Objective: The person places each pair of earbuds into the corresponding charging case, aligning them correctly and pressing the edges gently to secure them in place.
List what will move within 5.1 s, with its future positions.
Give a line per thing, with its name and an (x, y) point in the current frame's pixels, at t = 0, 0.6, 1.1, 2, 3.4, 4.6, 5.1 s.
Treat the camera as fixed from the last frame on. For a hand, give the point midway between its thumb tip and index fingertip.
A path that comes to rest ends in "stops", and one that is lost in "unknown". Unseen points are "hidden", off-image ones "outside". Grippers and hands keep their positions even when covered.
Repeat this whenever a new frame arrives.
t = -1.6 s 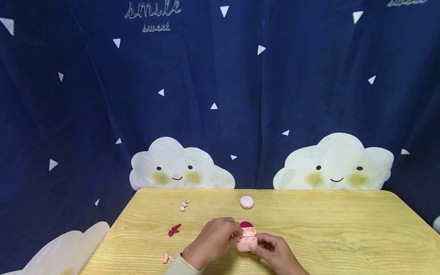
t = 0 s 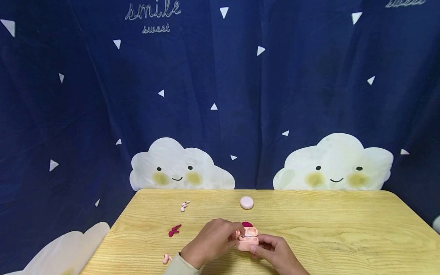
left hand: (243, 239) (243, 241) (242, 242) (232, 233) (202, 236) (171, 255) (172, 257)

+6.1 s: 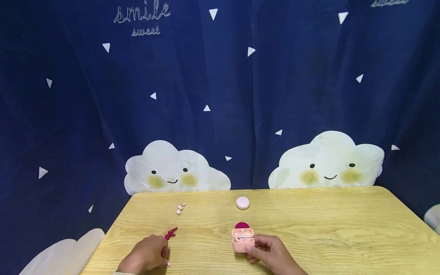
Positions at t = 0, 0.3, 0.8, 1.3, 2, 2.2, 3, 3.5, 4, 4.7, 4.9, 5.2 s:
peach-pink earbud: (168, 263) (168, 263) (169, 263) (168, 263) (172, 259) (175, 256) hidden hidden (207, 222) (224, 223) (226, 224) (227, 225)
left hand: (169, 262) (169, 262) (169, 261) (169, 261) (172, 257) (175, 254) (183, 235) (195, 227) (209, 223) (226, 220) (228, 220) (231, 221)

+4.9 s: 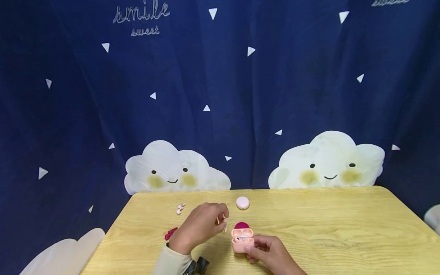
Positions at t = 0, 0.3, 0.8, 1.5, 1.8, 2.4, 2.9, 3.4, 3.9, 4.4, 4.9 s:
peach-pink earbud: (225, 225) (227, 225) (235, 227) (240, 229) (242, 231) (245, 233) (247, 235) (248, 237) hidden hidden hidden
left hand: (228, 220) (230, 221) (236, 225) (243, 228) (246, 229) (248, 232) (249, 234) (250, 237) stops

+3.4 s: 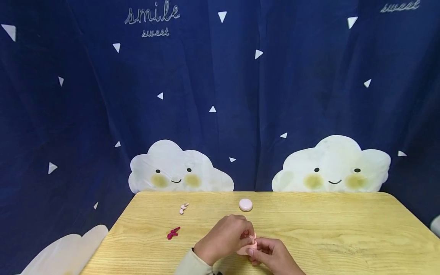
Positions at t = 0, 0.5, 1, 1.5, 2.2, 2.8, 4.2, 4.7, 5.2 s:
left hand: (254, 238) (254, 241) (254, 241) (255, 240) (254, 239) (253, 237) (249, 233) (237, 237) (239, 237)

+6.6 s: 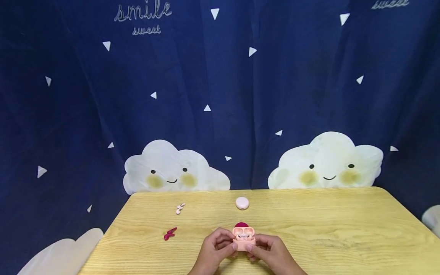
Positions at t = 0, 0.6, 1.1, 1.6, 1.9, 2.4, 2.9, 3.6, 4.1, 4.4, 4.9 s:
left hand: (238, 241) (237, 239) (236, 240) (236, 239) (235, 238) (236, 232) stops
right hand: (248, 244) (251, 234) stops

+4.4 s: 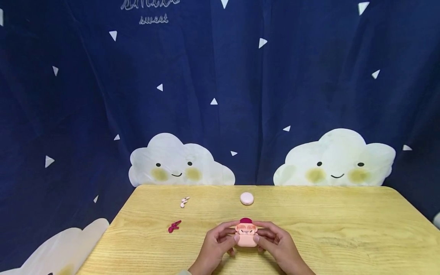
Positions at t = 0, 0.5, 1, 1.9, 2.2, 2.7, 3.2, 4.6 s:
peach-pink rectangular charging case: (247, 236) (246, 235) (246, 235) (246, 236) (246, 237) (246, 237) (247, 238) (248, 247)
left hand: (241, 228) (240, 229) (240, 229) (240, 231) (241, 231) (241, 232) (241, 233) (245, 241)
right hand: (256, 229) (256, 230) (256, 229) (256, 232) (257, 232) (257, 233) (257, 233) (255, 240)

